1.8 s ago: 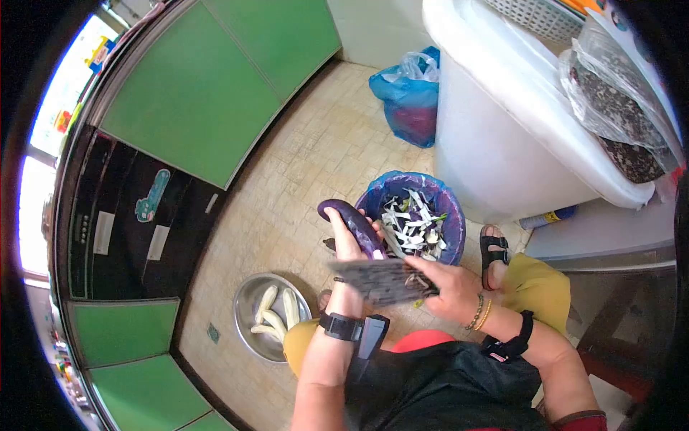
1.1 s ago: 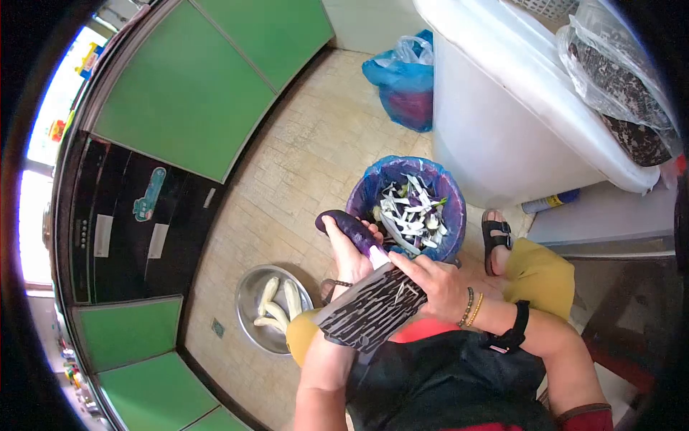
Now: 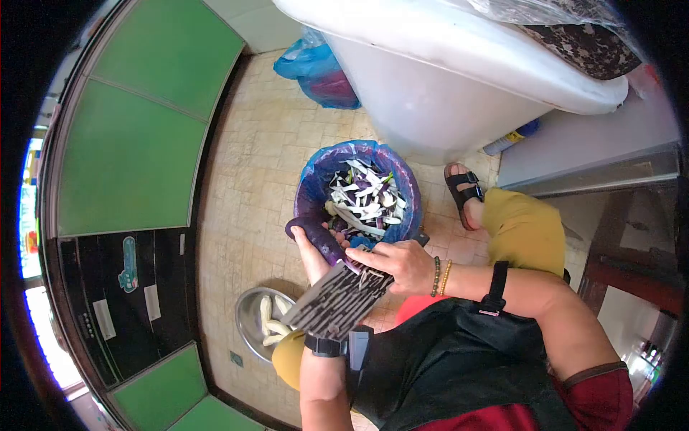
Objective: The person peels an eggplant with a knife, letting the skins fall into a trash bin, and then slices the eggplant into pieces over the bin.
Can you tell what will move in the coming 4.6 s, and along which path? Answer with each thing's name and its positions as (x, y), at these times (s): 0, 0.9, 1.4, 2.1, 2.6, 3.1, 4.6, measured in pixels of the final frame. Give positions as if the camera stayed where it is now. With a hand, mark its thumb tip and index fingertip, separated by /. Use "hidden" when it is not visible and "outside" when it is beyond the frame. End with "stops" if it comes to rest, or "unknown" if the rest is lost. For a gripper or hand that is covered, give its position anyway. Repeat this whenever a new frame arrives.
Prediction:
long eggplant: (325, 242) (330, 251) (346, 269) (316, 240) (323, 240) (329, 245) (337, 243)
cleaver with patterned blade: (344, 297) (346, 274) (342, 245) (340, 302) (343, 295) (351, 281) (347, 271)
left hand: (291, 226)/(325, 226) (299, 237)/(330, 233) (314, 244)/(342, 239) (275, 224)/(312, 219) (287, 216)/(319, 214) (291, 224)/(319, 223) (294, 218)/(330, 221)
right hand: (379, 279)/(349, 252) (373, 266)/(352, 237) (374, 250)/(358, 222) (377, 286)/(346, 257) (376, 277)/(349, 245) (373, 270)/(354, 235) (385, 261)/(355, 230)

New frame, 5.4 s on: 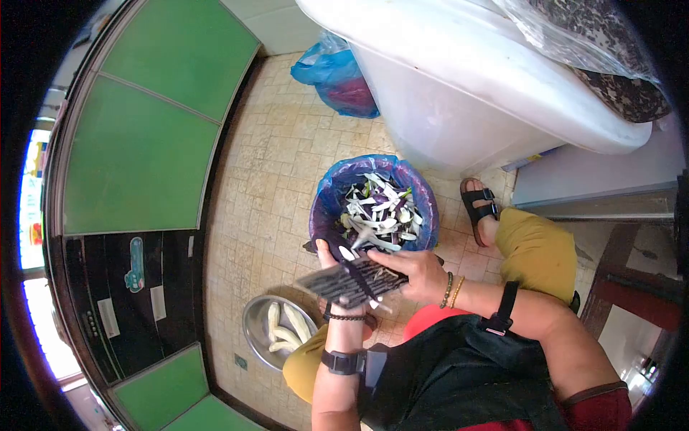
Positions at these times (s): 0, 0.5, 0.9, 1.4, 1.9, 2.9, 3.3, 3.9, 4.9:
long eggplant: (353, 267) (358, 263) (357, 274) (361, 278) (369, 292) (334, 268) (329, 265) (345, 266) (349, 264)
cleaver with patterned blade: (357, 281) (360, 295) (354, 289) (353, 285) (349, 258) (345, 304) (355, 328) (365, 297) (361, 292)
left hand: (310, 240)/(344, 237) (326, 238)/(359, 241) (321, 244)/(356, 235) (331, 249)/(357, 242) (341, 258)/(368, 264) (301, 251)/(332, 248) (292, 248)/(323, 242) (309, 242)/(338, 240) (316, 238)/(345, 238)
right hand: (391, 281)/(370, 251) (390, 283)/(371, 252) (388, 284)/(368, 251) (385, 281)/(367, 246) (395, 267)/(372, 239) (384, 295)/(352, 267) (392, 306)/(359, 280) (393, 286)/(373, 254) (390, 283)/(369, 249)

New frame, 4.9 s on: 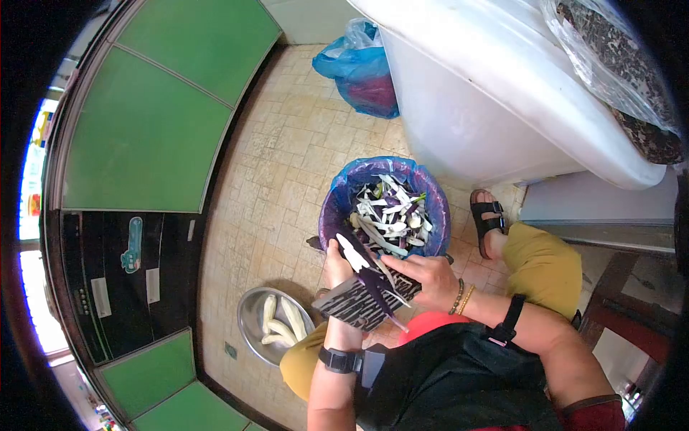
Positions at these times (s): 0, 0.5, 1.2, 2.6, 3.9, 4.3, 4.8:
long eggplant: (358, 265) (358, 270) (361, 267) (377, 284) (366, 273) (369, 276) (379, 293)
cleaver with patterned blade: (371, 296) (371, 280) (361, 300) (367, 266) (360, 295) (363, 290) (367, 251)
left hand: (327, 236)/(357, 239) (327, 245)/(350, 238) (326, 240)/(359, 239) (348, 250)/(369, 248) (328, 247)/(362, 243) (340, 254)/(363, 244) (354, 264)/(378, 267)
right hand: (400, 289)/(384, 253) (407, 278)/(388, 247) (400, 291)/(375, 259) (407, 269)/(394, 243) (399, 289)/(379, 254) (401, 283)/(380, 250) (396, 267)/(387, 239)

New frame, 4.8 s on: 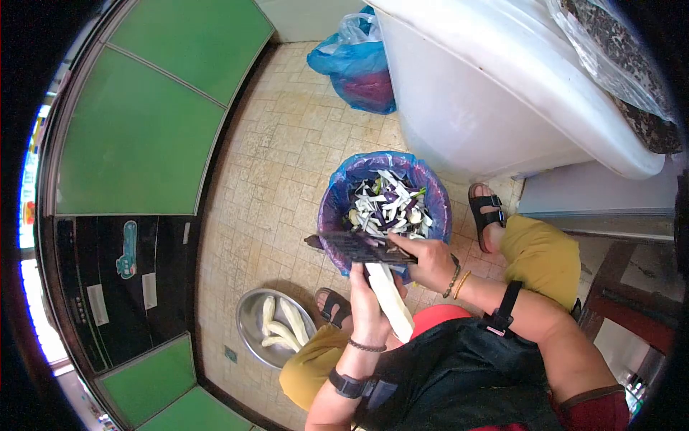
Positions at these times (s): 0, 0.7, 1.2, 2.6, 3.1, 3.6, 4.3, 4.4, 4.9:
long eggplant: (384, 290) (374, 279) (381, 288) (376, 285) (380, 294) (385, 300) (383, 294) (383, 295) (380, 300)
cleaver with patterned blade: (369, 248) (361, 301) (363, 289) (360, 298) (361, 282) (366, 241) (361, 287) (361, 285) (362, 269)
left hand: (357, 261)/(382, 263) (342, 257)/(369, 253) (348, 266)/(368, 258) (346, 270)/(370, 264) (352, 274)/(374, 268) (352, 271)/(385, 274) (371, 282)/(372, 271) (375, 281)/(375, 272) (366, 289)/(368, 271)
right hand: (400, 263)/(390, 234) (397, 287)/(377, 256) (402, 276)/(383, 244) (395, 287)/(377, 254) (400, 276)/(381, 245) (400, 257)/(387, 235) (402, 274)/(379, 244) (405, 272)/(380, 243) (403, 268)/(381, 242)

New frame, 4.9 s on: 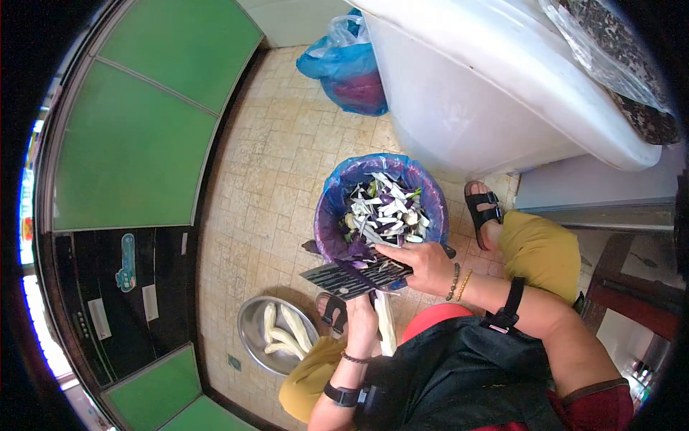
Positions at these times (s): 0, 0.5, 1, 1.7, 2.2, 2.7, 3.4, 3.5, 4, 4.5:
long eggplant: (380, 304) (382, 303) (368, 300) (381, 309) (374, 299) (375, 299) (345, 296) (334, 285) (338, 260) (361, 254)
cleaver with patterned blade: (360, 274) (370, 246) (348, 297) (351, 272) (351, 286) (353, 290) (350, 280) (352, 304) (369, 342) (387, 326)
left hand: (365, 294)/(366, 276) (368, 291)/(382, 288) (346, 290)/(369, 285) (356, 288)/(380, 290) (357, 287)/(365, 279) (375, 299)/(372, 286) (311, 272)/(343, 265) (302, 265)/(335, 264) (302, 241)/(335, 236) (332, 234)/(359, 234)
right hand: (401, 271)/(377, 246) (404, 256)/(387, 237) (387, 287)/(364, 258) (386, 274)/(373, 244) (393, 278)/(369, 248) (393, 282)/(372, 249) (384, 283)/(365, 256) (389, 298)/(363, 270) (391, 329)/(373, 289) (410, 305)/(384, 280)

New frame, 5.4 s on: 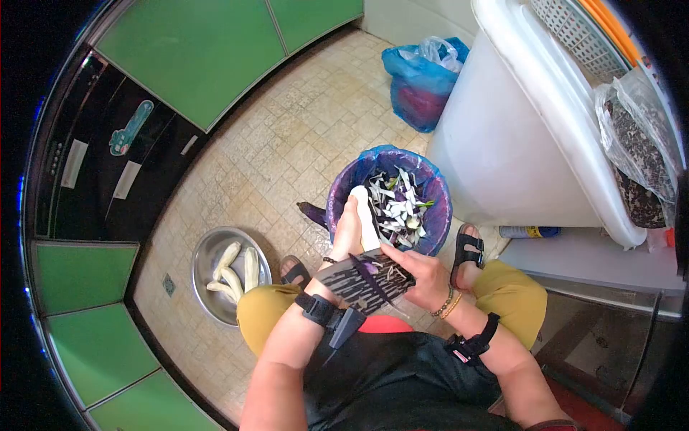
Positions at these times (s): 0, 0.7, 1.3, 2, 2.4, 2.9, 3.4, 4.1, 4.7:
long eggplant: (367, 228) (375, 234) (375, 241) (372, 248) (367, 251) (373, 255) (369, 260) (364, 259) (356, 269)
cleaver with patterned blade: (368, 278) (373, 262) (377, 250) (375, 240) (368, 240) (361, 243) (384, 231) (352, 234) (366, 220)
left hand: (351, 193)/(374, 195) (363, 201)/(385, 205) (358, 204)/(383, 208) (355, 215)/(373, 219) (357, 221)/(368, 223) (357, 224)/(368, 227) (356, 224)/(376, 233) (361, 234)/(370, 233) (349, 239)/(358, 249)
right hand: (402, 279)/(385, 241) (404, 270)/(395, 230) (402, 264)/(397, 227) (400, 258)/(397, 223) (397, 258)/(392, 225) (392, 258)/(388, 224) (400, 249)/(393, 223) (386, 255)/(384, 220) (395, 244)/(389, 221)

